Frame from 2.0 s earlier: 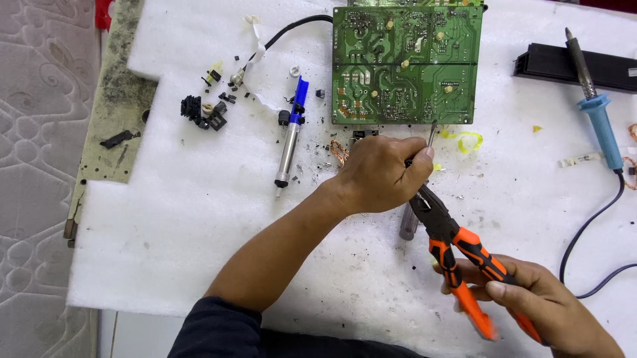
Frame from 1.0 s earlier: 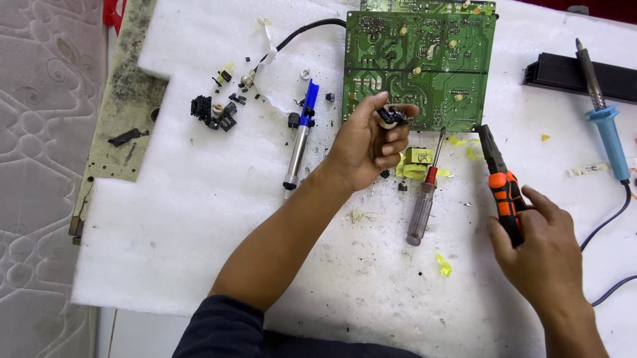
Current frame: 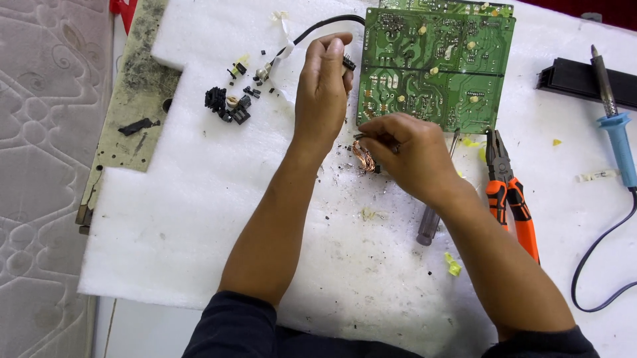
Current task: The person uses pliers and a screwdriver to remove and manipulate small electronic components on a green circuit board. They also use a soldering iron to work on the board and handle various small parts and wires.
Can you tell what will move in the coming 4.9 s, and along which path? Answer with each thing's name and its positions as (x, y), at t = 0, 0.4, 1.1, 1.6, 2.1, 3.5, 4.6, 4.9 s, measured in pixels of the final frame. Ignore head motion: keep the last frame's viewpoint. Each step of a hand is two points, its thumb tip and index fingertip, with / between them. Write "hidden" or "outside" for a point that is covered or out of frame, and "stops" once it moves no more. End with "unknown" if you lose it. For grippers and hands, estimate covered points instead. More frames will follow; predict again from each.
small black transformer coil: (347, 64) (368, 73) (415, 100) (419, 109) (427, 125) (423, 132) (360, 86) (277, 54)
screwdriver with clear and red handle: (438, 199) (438, 199) (438, 199) (438, 199) (456, 183) (467, 176) (400, 175) (410, 178)
bundle of copper wire: (364, 157) (361, 154) (510, 179) outside stops
left hand: (336, 44)/(356, 42) (361, 49)/(382, 60) (412, 78)/(422, 98) (416, 88)/(425, 103) (429, 98)/(433, 132) (418, 104)/(430, 127) (346, 54)/(369, 78) (257, 27)/(293, 45)
right hand: (362, 143)/(362, 129) (367, 173)/(367, 161) unknown

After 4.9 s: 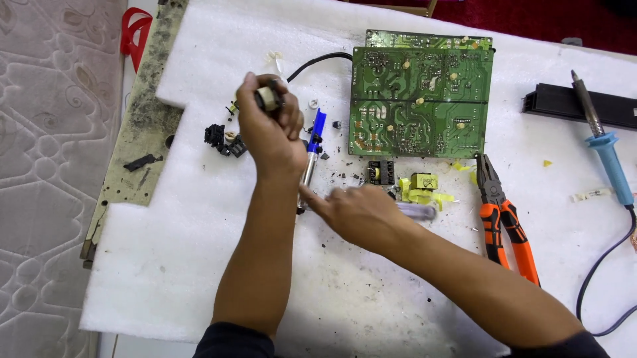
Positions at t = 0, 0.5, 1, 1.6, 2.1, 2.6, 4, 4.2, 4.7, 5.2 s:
small black transformer coil: (268, 98) (238, 145) (353, 124) (387, 139) (389, 146) (393, 150) (396, 152) (395, 154) (398, 157) (397, 160)
screwdriver with clear and red handle: (400, 209) (428, 193) (467, 131) (506, 70) (557, 174) (582, 148) (431, 213) (430, 213) (440, 214) (437, 216)
blue and silver desoldering pump: (312, 159) (363, 147) (495, 69) (526, 65) (538, 79) stops
left hand: (249, 76)/(283, 90) (189, 118)/(240, 119) (335, 101)/(359, 118) (380, 110)/(396, 132) (393, 114)/(406, 148) (386, 112)/(411, 153) (392, 122)/(397, 149) (392, 123)/(398, 150) (398, 124)/(398, 158) (397, 124)/(398, 157)
right hand: (333, 207)/(311, 192) (354, 199)/(339, 183) (485, 111)/(494, 88) (509, 77)/(518, 70) (557, 147)/(543, 147) (569, 130)/(556, 128) (415, 187)/(402, 148) (414, 186)/(402, 151) (423, 191)/(406, 148) (421, 192)/(402, 155)

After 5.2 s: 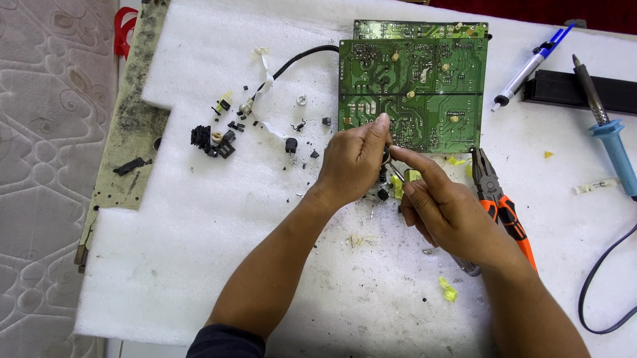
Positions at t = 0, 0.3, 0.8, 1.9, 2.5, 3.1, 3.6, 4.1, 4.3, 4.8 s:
left hand: (384, 119)/(388, 153) (385, 120)/(387, 153) (383, 120)/(385, 157) (372, 115)/(397, 152) (376, 119)/(401, 160) (372, 114)/(404, 156) (369, 117)/(405, 152) (377, 109)/(413, 144) (377, 113)/(409, 148) (380, 118)/(411, 158)

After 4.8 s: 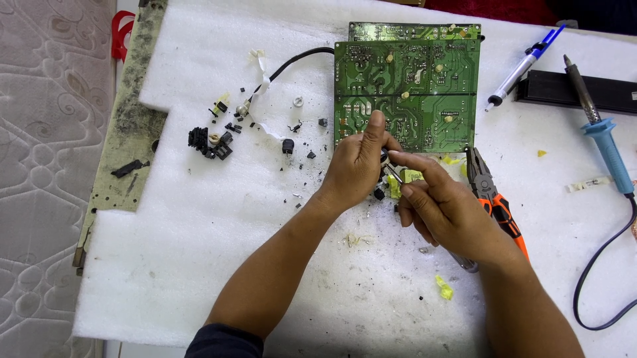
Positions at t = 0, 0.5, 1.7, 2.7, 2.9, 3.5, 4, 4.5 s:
left hand: (374, 118)/(406, 158) (371, 123)/(396, 160) (369, 123)/(397, 158) (366, 126)/(394, 156) (366, 127)/(394, 156) (360, 122)/(395, 155) (361, 124)/(394, 153) (375, 123)/(393, 149)
right hand: (410, 191)/(391, 157) (402, 187)/(385, 163) (403, 186)/(387, 164) (400, 186)/(385, 164) (401, 184)/(385, 165) (408, 188)/(388, 158) (402, 187)/(385, 159) (410, 174)/(397, 150)

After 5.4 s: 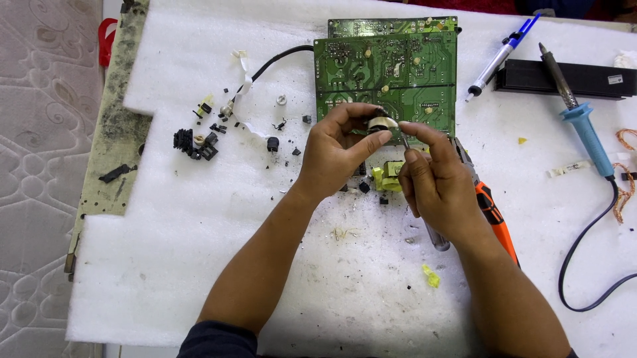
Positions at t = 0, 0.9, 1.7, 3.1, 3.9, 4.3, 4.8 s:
small black transformer coil: (380, 124) (381, 130) (380, 129) (361, 123) (361, 120) (372, 122) (380, 140)
screwdriver with clear and red handle: (421, 189) (439, 178) (424, 196) (411, 222) (456, 184) (474, 161) (436, 179)
strip of whitish tape: (385, 121) (405, 123) (390, 125) (372, 162) (416, 114) (398, 116) (401, 156)
left hand: (386, 135)/(377, 111) (393, 145)/(383, 124) (384, 140)/(376, 120) (369, 133)/(357, 114) (365, 133)/(356, 109) (380, 139)/(371, 116) (382, 154)/(383, 130)
right hand: (414, 156)/(402, 128) (447, 149)/(442, 117) (413, 153)/(393, 129) (394, 190)/(401, 219) (460, 139)/(456, 114) (501, 108)/(503, 82) (410, 153)/(406, 155)

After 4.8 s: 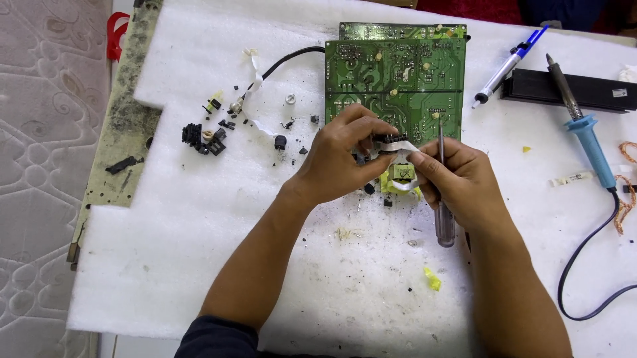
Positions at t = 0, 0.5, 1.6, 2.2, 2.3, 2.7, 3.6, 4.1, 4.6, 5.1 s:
small black transformer coil: (389, 142) (385, 137) (384, 132) (378, 121) (383, 119) (382, 127) (398, 141) (365, 110) (357, 105) (348, 129)
screwdriver with clear and red handle: (443, 183) (451, 180) (474, 176) (471, 193) (470, 202) (514, 172) (445, 187) (453, 198) (421, 186) (417, 169)
strip of whitish tape: (409, 159) (413, 145) (428, 137) (412, 155) (412, 160) (412, 147) (409, 153) (401, 170) (402, 156) hidden
left hand: (391, 156)/(393, 132) (389, 148)/(389, 128) (392, 145)/(384, 126) (377, 130)/(370, 111) (378, 129)/(370, 111) (380, 140)/(369, 126) (394, 149)/(399, 132) (366, 125)/(362, 100) (362, 119)/(356, 96) (363, 142)/(363, 119)
right hand: (418, 156)/(413, 159) (430, 155)/(426, 160) (464, 145)/(463, 158) (445, 172)/(447, 190) (443, 185)/(452, 200) (488, 133)/(507, 119) (410, 159)/(406, 162) (414, 180)/(408, 169) (402, 199)/(416, 156) (417, 185)/(412, 158)

